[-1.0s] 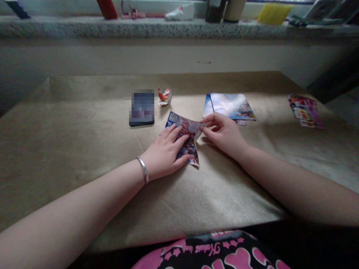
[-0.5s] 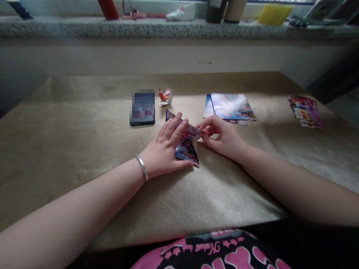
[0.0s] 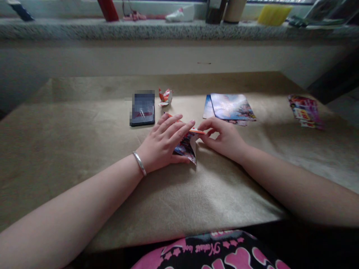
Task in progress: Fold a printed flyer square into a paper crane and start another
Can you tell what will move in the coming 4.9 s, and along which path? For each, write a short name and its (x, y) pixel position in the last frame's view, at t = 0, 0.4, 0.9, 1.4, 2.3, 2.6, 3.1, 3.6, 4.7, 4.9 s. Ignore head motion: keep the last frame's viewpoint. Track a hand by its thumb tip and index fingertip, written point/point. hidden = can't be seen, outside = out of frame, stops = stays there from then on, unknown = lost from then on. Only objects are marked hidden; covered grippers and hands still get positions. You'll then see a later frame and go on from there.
creased printed flyer square: (187, 143) (187, 149) (187, 148) (187, 140) (184, 131) (187, 134) (187, 133) (188, 134) (191, 130) (191, 129)
left hand: (191, 161)/(194, 123) (190, 162)/(197, 127) (187, 158)/(196, 130) (187, 147)/(191, 121) (183, 138)/(185, 107) (185, 139)/(191, 123) (188, 139)/(189, 127) (188, 139)/(186, 135) (189, 140)/(187, 139) (190, 140)/(187, 140)
right hand: (201, 137)/(199, 133) (200, 141)/(197, 140) (200, 143)/(198, 144) (193, 148)/(189, 138) (195, 143)/(191, 130) (195, 139)/(194, 133) (198, 140)/(196, 136) (200, 139)/(197, 136) (203, 136)/(201, 136) (204, 136)/(201, 137)

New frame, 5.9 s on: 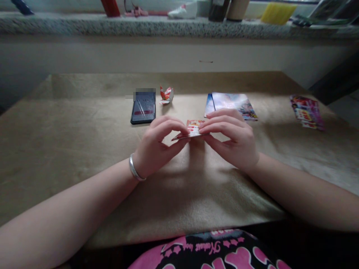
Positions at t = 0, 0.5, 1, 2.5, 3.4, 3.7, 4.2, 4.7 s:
creased printed flyer square: (194, 129) (193, 128) (193, 127) (191, 133) (192, 133) (195, 131) (188, 124) (191, 124)
left hand: (189, 139)/(188, 136) (188, 136)/(187, 137) (191, 138)/(188, 139) (191, 141)/(186, 146) (191, 144)/(187, 147) (185, 139)/(184, 136) (179, 136)/(181, 137) (182, 145)/(188, 146)
right hand: (203, 137)/(201, 137) (201, 138)/(201, 139) (200, 139)/(199, 140) (202, 138)/(199, 139) (203, 137)/(201, 139) (208, 133)/(206, 136) (205, 134)/(203, 136) (203, 134)/(199, 125)

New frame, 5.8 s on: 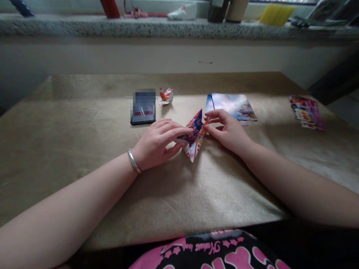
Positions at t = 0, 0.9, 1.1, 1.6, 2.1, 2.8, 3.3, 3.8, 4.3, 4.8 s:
left hand: (183, 144)/(192, 133) (181, 143)/(185, 138) (181, 143)/(183, 139) (181, 143)/(184, 135) (179, 142)/(184, 127) (181, 144)/(175, 131) (181, 142)/(178, 133) (184, 146)/(187, 133) (184, 142)/(188, 130) (184, 136)/(186, 127)
right hand: (204, 127)/(205, 119) (207, 129)/(213, 136) (206, 133)/(208, 132) (206, 131)/(204, 128) (206, 140)/(200, 127) (203, 135)/(203, 130) (202, 137)/(206, 132) (201, 137)/(202, 130) (198, 139)/(200, 129) (197, 135)/(197, 126)

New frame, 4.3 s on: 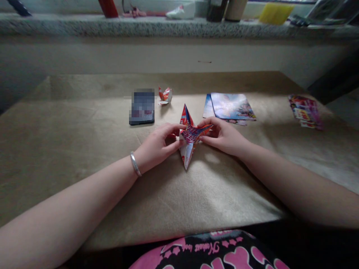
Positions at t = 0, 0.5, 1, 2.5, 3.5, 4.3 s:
creased printed flyer square: (189, 136) (188, 135) (189, 137) (188, 140) (189, 133) (187, 121)
left hand: (184, 142)/(188, 130) (184, 137)/(185, 127) (189, 136)/(182, 128) (188, 136)/(176, 128) (188, 135)/(179, 122) (185, 130)/(185, 126)
right hand: (198, 139)/(200, 129) (196, 135)/(197, 126) (196, 129)/(206, 129) (192, 134)/(200, 127) (193, 129)/(198, 130) (192, 131)/(195, 125)

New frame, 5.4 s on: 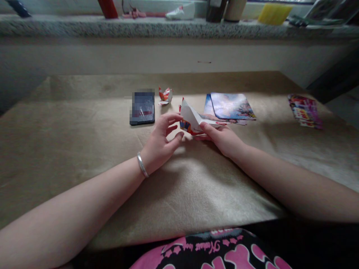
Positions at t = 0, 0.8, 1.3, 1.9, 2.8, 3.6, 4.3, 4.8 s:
creased printed flyer square: (194, 122) (191, 126) stops
left hand: (184, 135)/(183, 121) (186, 131)/(184, 120) (191, 136)/(185, 112) (186, 134)/(187, 120) (181, 128)/(181, 121) (186, 129)/(184, 124) (191, 133)/(186, 129) (193, 136)/(187, 128)
right hand: (199, 123)/(195, 119) (193, 135)/(195, 123) (198, 126)/(199, 121) (195, 130)/(197, 126) (195, 128)/(201, 121) (194, 132)/(195, 128) (193, 131)/(192, 131) (189, 138)/(192, 131)

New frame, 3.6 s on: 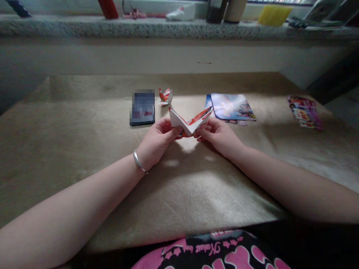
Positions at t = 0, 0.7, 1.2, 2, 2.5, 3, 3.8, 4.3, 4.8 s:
creased printed flyer square: (190, 126) (190, 126) (189, 124) (189, 126) (189, 127) (189, 131) (189, 136) stops
left hand: (186, 129)/(183, 123) (191, 132)/(185, 128) (192, 136)/(187, 128) (190, 143)/(190, 129) (188, 131)/(184, 128) (188, 133)/(185, 132) (190, 136)/(187, 133) (190, 137)/(187, 136) (188, 138)/(189, 136)
right hand: (194, 132)/(195, 128) (193, 131)/(192, 131) (189, 138)/(192, 131) (190, 144)/(187, 130) (189, 140)/(188, 132) (187, 140)/(192, 136) (192, 137)/(196, 135) (191, 136)/(194, 134) (192, 139)/(195, 137)

